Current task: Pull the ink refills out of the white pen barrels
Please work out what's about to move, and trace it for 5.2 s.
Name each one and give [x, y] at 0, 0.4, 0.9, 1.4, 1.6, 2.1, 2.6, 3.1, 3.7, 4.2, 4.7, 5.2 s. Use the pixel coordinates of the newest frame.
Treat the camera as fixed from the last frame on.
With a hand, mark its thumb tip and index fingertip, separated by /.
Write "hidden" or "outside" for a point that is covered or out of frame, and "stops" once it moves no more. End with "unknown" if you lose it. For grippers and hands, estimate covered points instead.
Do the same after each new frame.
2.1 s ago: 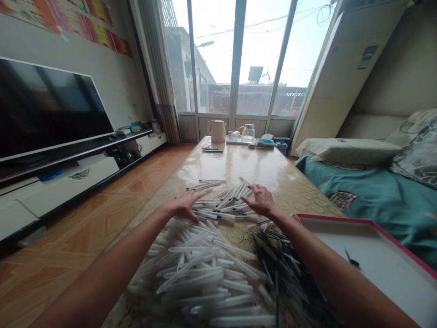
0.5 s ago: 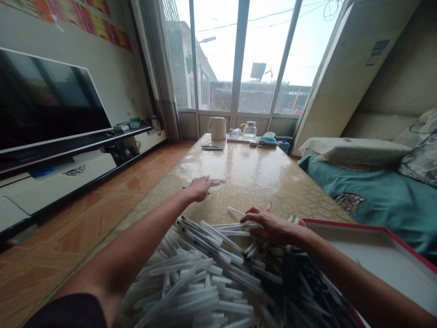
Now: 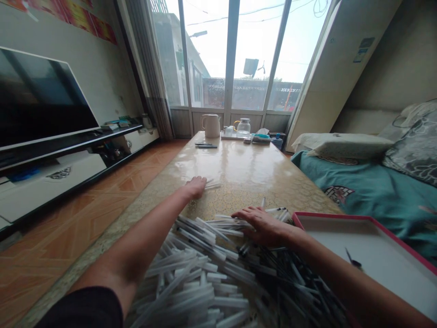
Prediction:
pile of translucent white pen barrels: [191, 282] [191, 282] [191, 282] [176, 290] [175, 290] [161, 295] [165, 300] [164, 304] [171, 309] [158, 311] outside hidden
white pen barrel: hidden hidden hidden [216, 193] [216, 193] [216, 193] [216, 193] [216, 193] [216, 193] [218, 195] [249, 240] outside
small bunch of white pens: [215, 186] [224, 192] hidden hidden hidden hidden hidden hidden hidden hidden hidden hidden
right hand: [245, 231]/[231, 220] [248, 230]/[237, 229] [269, 255]/[260, 248] outside/[210, 280] outside/[204, 276] outside/[182, 278] [217, 286]/[211, 272] [225, 279]/[218, 268] [223, 213]/[221, 206] [207, 197]/[208, 190] [256, 229]/[257, 227] [262, 325]/[261, 315]

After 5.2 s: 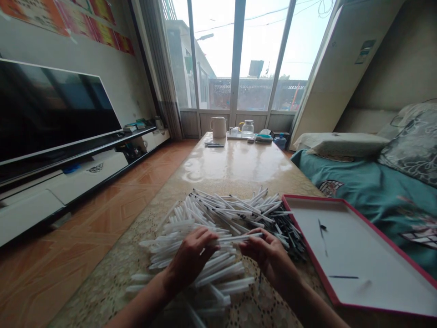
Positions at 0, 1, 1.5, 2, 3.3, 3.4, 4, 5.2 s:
white pen barrel: [238, 238] [231, 248] [236, 245] [237, 231] [215, 234] stops
translucent pen cap: hidden hidden [220, 246] [200, 216] hidden hidden hidden hidden
left hand: [219, 246]/[219, 244] [228, 246]/[214, 262] [218, 231]/[204, 251] [211, 222]/[211, 211] [207, 230]/[206, 233] [206, 230]/[205, 232] [208, 232]/[207, 234] [211, 232]/[210, 233]
right hand: [249, 236]/[250, 237] [236, 259]/[242, 262] [249, 246]/[255, 254] [241, 239]/[243, 250] [239, 239]/[237, 246] [238, 242]/[237, 242] [240, 240]/[240, 250] [241, 238]/[241, 254]

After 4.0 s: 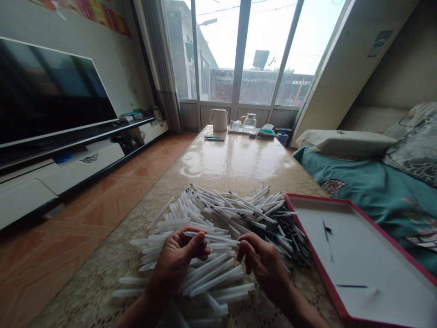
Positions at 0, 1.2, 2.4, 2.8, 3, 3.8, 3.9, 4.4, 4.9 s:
pile of translucent white pen barrels: [191, 255] [191, 255] [191, 255] [191, 255] [191, 255] [184, 251] [185, 247] [186, 229] [191, 221]
white pen barrel: [214, 238] [214, 238] [205, 231] [195, 220] [194, 220] [194, 220] [194, 220] hidden hidden
thin ink refill: hidden hidden [247, 227] [282, 221] [281, 215] hidden hidden hidden hidden
left hand: [204, 235]/[203, 235] [209, 234]/[206, 235] [203, 231]/[200, 229] [193, 224]/[192, 219] [191, 224]/[192, 215] [163, 301]/[174, 237] [162, 298]/[176, 232] [169, 270]/[183, 218] [175, 256]/[189, 211]
right hand: [240, 244]/[239, 254] [241, 241]/[240, 258] [266, 221]/[267, 231] [300, 217]/[299, 219] [295, 215]/[293, 212] [206, 321]/[192, 281] outside/[191, 277] [198, 300]/[192, 258] [194, 285]/[192, 246]

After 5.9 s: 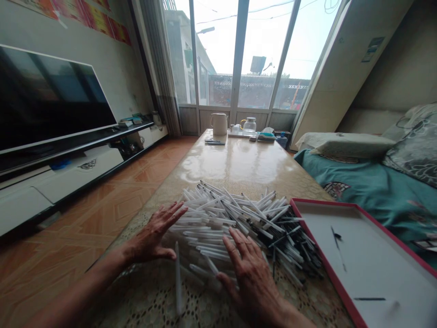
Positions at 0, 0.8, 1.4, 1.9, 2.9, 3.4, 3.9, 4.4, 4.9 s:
white pen barrel: hidden [250, 209] [259, 218] [246, 255] [252, 265] [250, 252] [230, 265] [219, 255] [219, 256]
translucent pen cap: hidden hidden hidden hidden [206, 267] [185, 222] hidden hidden hidden
left hand: [178, 258]/[186, 209] [173, 253]/[176, 223] [194, 234]/[194, 217] [223, 270]/[227, 266] [205, 259]/[196, 285] [197, 221]/[196, 211] [228, 272]/[229, 258] [214, 253]/[213, 251] [217, 255]/[216, 253]
right hand: [225, 271]/[222, 238] [244, 215]/[241, 210] [256, 219]/[256, 222] [256, 250]/[253, 247] [261, 271]/[270, 281] [257, 263]/[257, 273] [239, 278]/[238, 292] [248, 257]/[250, 279] [247, 257]/[246, 259]

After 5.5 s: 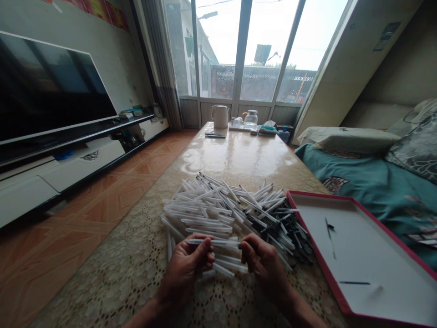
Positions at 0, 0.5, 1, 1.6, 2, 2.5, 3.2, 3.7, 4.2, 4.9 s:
white pen barrel: [214, 242] [214, 241] [215, 243] [212, 239] [206, 240] [203, 236] hidden hidden hidden hidden
white pen barrel: hidden hidden hidden hidden hidden hidden [264, 196] [267, 200] [267, 231] [224, 268]
thin ink refill: hidden hidden hidden [239, 240] [274, 222] hidden hidden hidden hidden hidden
left hand: [211, 241]/[211, 240] [211, 240]/[211, 239] [211, 241]/[211, 240] [208, 238]/[208, 236] [207, 237]/[205, 236] [200, 231]/[183, 213] [205, 237]/[198, 219] [206, 238]/[202, 222] [206, 239]/[205, 226] [219, 267]/[220, 267]
right hand: [242, 243]/[242, 254] [242, 243]/[239, 243] [242, 242]/[239, 254] [244, 241]/[243, 245] [287, 219]/[287, 220] [269, 217]/[267, 213] [262, 199]/[262, 199] [265, 202]/[265, 199] [259, 231]/[258, 228] [229, 268]/[235, 291]

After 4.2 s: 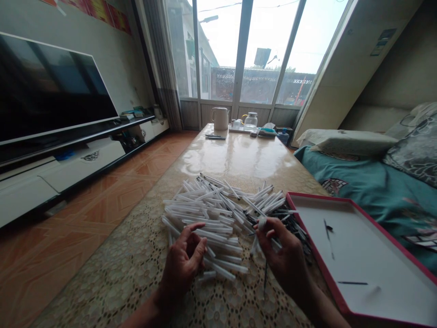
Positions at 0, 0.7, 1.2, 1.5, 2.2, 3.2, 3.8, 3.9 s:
white pen barrel: [267, 231] [225, 267] [228, 262] [258, 235] [219, 250] [214, 243] stops
left hand: [208, 240]/[206, 227] [220, 266]/[221, 267] [221, 260]/[208, 280] [197, 228]/[198, 233] [217, 249]/[219, 246] [208, 239]/[207, 240] stops
right hand: [260, 231]/[258, 228] [231, 267]/[236, 290] [239, 271]/[244, 277] [268, 244]/[263, 247] [231, 249]/[229, 258] [239, 249]/[238, 252] [239, 252]/[238, 255] [238, 252]/[237, 249]

